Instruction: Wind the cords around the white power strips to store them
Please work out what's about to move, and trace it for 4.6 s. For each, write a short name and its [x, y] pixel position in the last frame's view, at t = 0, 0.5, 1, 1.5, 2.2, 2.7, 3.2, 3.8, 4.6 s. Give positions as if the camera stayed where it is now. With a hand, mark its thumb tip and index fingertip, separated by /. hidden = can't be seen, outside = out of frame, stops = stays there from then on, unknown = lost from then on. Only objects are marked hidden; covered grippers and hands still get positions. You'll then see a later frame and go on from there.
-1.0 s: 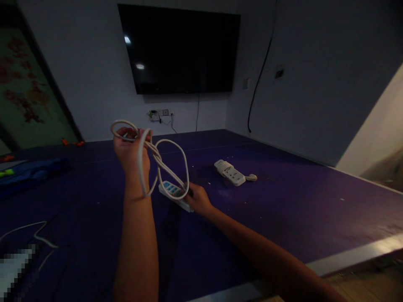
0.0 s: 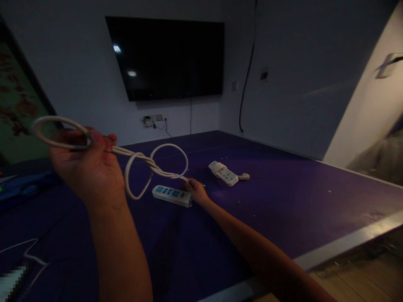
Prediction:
left hand: [107, 141]/[76, 137] [112, 138]/[86, 146] [122, 134]/[110, 136] [98, 139]/[88, 144] [149, 140]/[151, 146] [148, 142]/[155, 153] [135, 144]/[143, 152] [123, 146]/[134, 153] [144, 144]/[147, 155]
right hand: [185, 185]/[184, 185] [164, 174]/[172, 152] [166, 160]/[159, 152] [170, 169]/[164, 164] [173, 160]/[172, 156] [175, 169]/[168, 158] unknown

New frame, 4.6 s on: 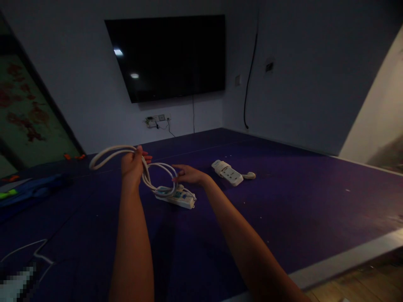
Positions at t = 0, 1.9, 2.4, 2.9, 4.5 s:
white power strip with blue sockets and cord: [176, 196] [156, 196] [128, 204] [88, 215] [88, 215]
left hand: [142, 145]/[146, 156] [164, 197]/[149, 192] unknown
right hand: [171, 183]/[168, 170] [190, 200]/[189, 183] [193, 196]/[189, 183] [223, 172]/[226, 164] unknown

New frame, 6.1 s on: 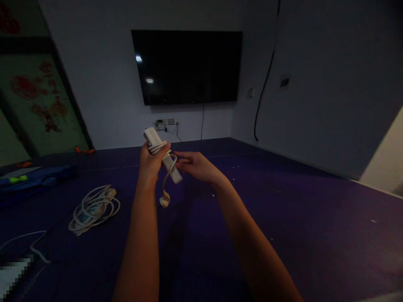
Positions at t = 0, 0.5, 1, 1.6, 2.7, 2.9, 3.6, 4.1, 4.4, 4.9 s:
all-white power strip with cord: [163, 155] [165, 152] [164, 153] [164, 155] [196, 142] [197, 142] [191, 161] [191, 160] [203, 144] [207, 158]
left hand: [171, 145]/[161, 141] [174, 143]/[160, 135] [167, 140]/[159, 136] [157, 138]/[160, 138] [191, 142]/[189, 149] [191, 144]/[189, 158] [171, 141]/[162, 158] [156, 145]/[151, 162] [158, 147]/[151, 164] [147, 140]/[142, 158]
right hand: [175, 167]/[168, 155] [175, 164]/[175, 154] [188, 162]/[182, 152] [188, 169]/[183, 162] [199, 140]/[192, 141] [199, 140]/[193, 141] [192, 169]/[192, 145] [197, 172]/[191, 145] [203, 151]/[204, 138] [205, 164]/[208, 145]

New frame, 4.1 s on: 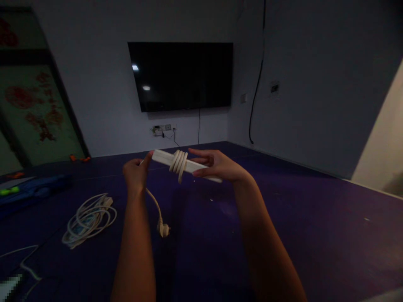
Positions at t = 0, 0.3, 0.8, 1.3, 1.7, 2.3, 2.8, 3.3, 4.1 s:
all-white power strip with cord: [187, 166] [198, 150] [203, 163] [203, 183] [202, 173] [203, 158] [203, 159] [206, 153] [195, 154]
left hand: [152, 152]/[147, 169] [154, 153]/[147, 170] [143, 148]/[138, 165] unknown
right hand: [193, 178]/[186, 150] [198, 157]/[199, 143] [201, 169]/[204, 150] [215, 196]/[196, 168] [217, 183]/[200, 161] [208, 162]/[199, 157] [209, 163]/[200, 160] [210, 153]/[204, 157] [194, 154]/[192, 156]

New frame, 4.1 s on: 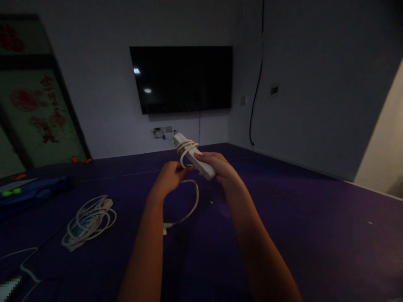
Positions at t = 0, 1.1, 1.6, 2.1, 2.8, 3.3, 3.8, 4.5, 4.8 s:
all-white power strip with cord: [194, 156] [201, 158] [207, 154] [200, 156] [194, 164] [191, 167] [196, 160] [192, 171] [203, 153]
left hand: [195, 169]/[192, 173] [153, 173]/[153, 180] [173, 183]/[173, 189] [184, 172]/[181, 172] [169, 159]/[169, 169] [149, 168]/[150, 175] [170, 172]/[163, 164] [149, 161]/[149, 168] [142, 166]/[143, 167]
right hand: [193, 156]/[191, 158] [207, 167]/[199, 155] [205, 155]/[204, 152] [196, 158]/[196, 154] [192, 171]/[192, 159] [197, 175]/[189, 160] [196, 160]/[195, 155] [195, 172]/[190, 165] [208, 150]/[200, 153]

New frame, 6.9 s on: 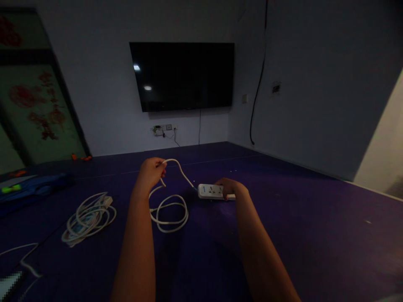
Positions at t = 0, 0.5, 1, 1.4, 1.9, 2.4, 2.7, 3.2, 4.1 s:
left hand: [166, 165]/[169, 166] [174, 172]/[176, 172] [179, 176]/[180, 176] [177, 179]/[176, 163] [169, 189]/[165, 176] [167, 185]/[167, 188] [155, 161]/[156, 163] [143, 142]/[149, 147] [169, 178]/[161, 168]

